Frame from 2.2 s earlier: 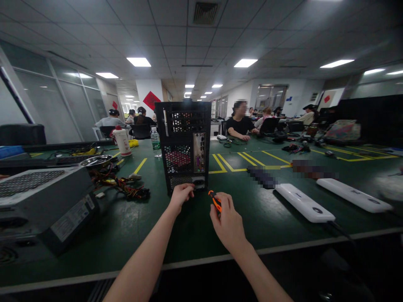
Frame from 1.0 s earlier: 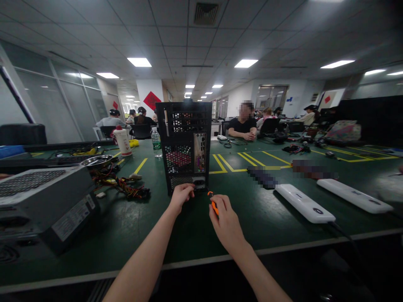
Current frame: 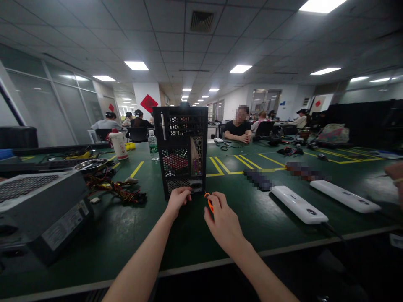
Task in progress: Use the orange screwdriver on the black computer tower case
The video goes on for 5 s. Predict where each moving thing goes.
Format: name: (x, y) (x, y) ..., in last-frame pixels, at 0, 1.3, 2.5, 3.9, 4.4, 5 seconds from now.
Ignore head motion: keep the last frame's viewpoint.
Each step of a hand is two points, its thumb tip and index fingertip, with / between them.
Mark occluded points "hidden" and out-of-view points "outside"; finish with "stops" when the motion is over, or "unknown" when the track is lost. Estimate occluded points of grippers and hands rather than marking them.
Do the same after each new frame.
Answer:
orange and black screwdriver: (209, 202) (211, 199) (210, 202) (211, 205) (210, 206) (202, 207)
right hand: (208, 207)/(207, 199) (209, 201)/(210, 196) (207, 203)/(210, 201) (211, 208)/(211, 203) (210, 210)/(207, 202) (205, 210)/(201, 206)

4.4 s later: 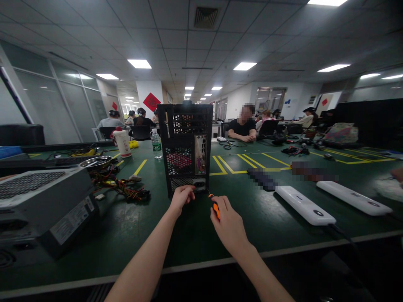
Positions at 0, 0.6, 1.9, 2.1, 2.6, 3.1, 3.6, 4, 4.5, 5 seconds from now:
orange and black screwdriver: (214, 205) (207, 205) (202, 202) (197, 203) (206, 207) (204, 208) (203, 209) (202, 208) (202, 212) (205, 208)
left hand: (192, 189)/(196, 189) (192, 189)/(197, 188) (193, 189)/(196, 189) (193, 189)/(196, 189) (194, 191)/(198, 190) (195, 190)/(199, 191) (199, 189)/(198, 195) (199, 189)/(199, 195) stops
right hand: (214, 209)/(211, 200) (209, 208)/(205, 205) (204, 211)/(200, 206) (200, 216)/(192, 209) (207, 209)/(201, 207) (205, 211)/(201, 206) (202, 213)/(200, 207) (203, 213)/(201, 205) (200, 219)/(199, 205) (204, 214)/(201, 203)

